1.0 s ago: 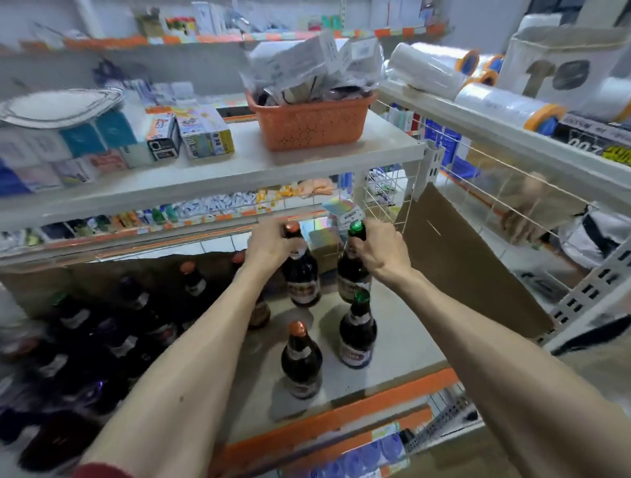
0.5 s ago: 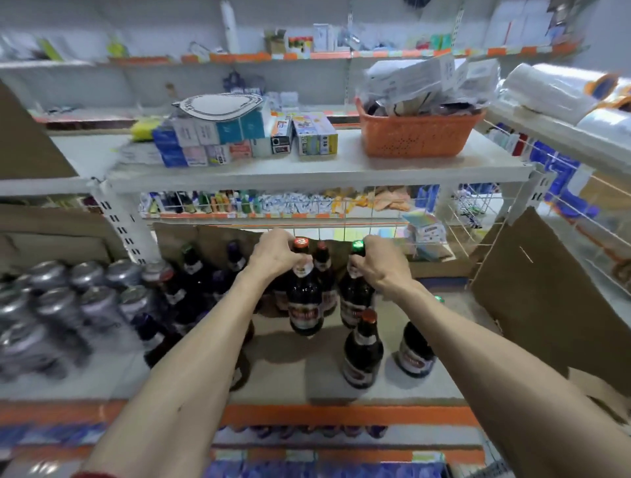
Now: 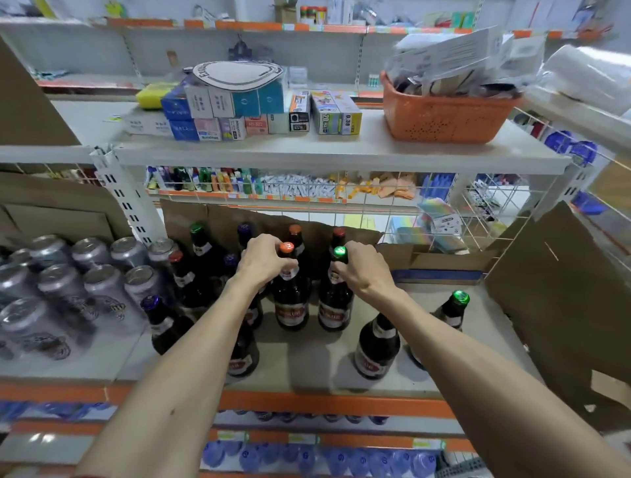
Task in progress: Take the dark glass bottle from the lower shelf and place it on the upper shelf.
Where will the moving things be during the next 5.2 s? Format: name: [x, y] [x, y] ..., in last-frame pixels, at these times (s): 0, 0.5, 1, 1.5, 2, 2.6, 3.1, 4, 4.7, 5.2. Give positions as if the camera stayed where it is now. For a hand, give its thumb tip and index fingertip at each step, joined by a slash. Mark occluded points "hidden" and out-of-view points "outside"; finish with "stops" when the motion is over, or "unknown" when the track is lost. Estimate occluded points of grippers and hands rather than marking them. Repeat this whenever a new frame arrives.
dark glass bottle with orange cap: [377, 346] [377, 346] [377, 346] [377, 346] [377, 346] [377, 346] [377, 346] [342, 336] [288, 341] [285, 339]
dark glass bottle with green cap: [442, 323] [442, 323] [442, 323] [442, 323] [442, 323] [442, 323] [442, 323] [418, 341] [337, 347] [334, 348]
left hand: [296, 263]/[280, 265] [295, 271]/[287, 262] [293, 278]/[294, 261] [293, 271]/[293, 256] [292, 274]/[295, 259] [349, 252]/[347, 245] [444, 283]/[434, 286] [349, 315]/[344, 303] [290, 318]/[283, 307] [287, 315]/[284, 302]
right hand: [336, 261]/[348, 263] [333, 272]/[340, 269] [326, 266]/[341, 266] [334, 269]/[342, 263] [334, 270]/[344, 264] [385, 237]/[392, 236] [491, 279]/[497, 284] [424, 304]/[439, 302] [340, 312]/[353, 308] [334, 318]/[345, 311]

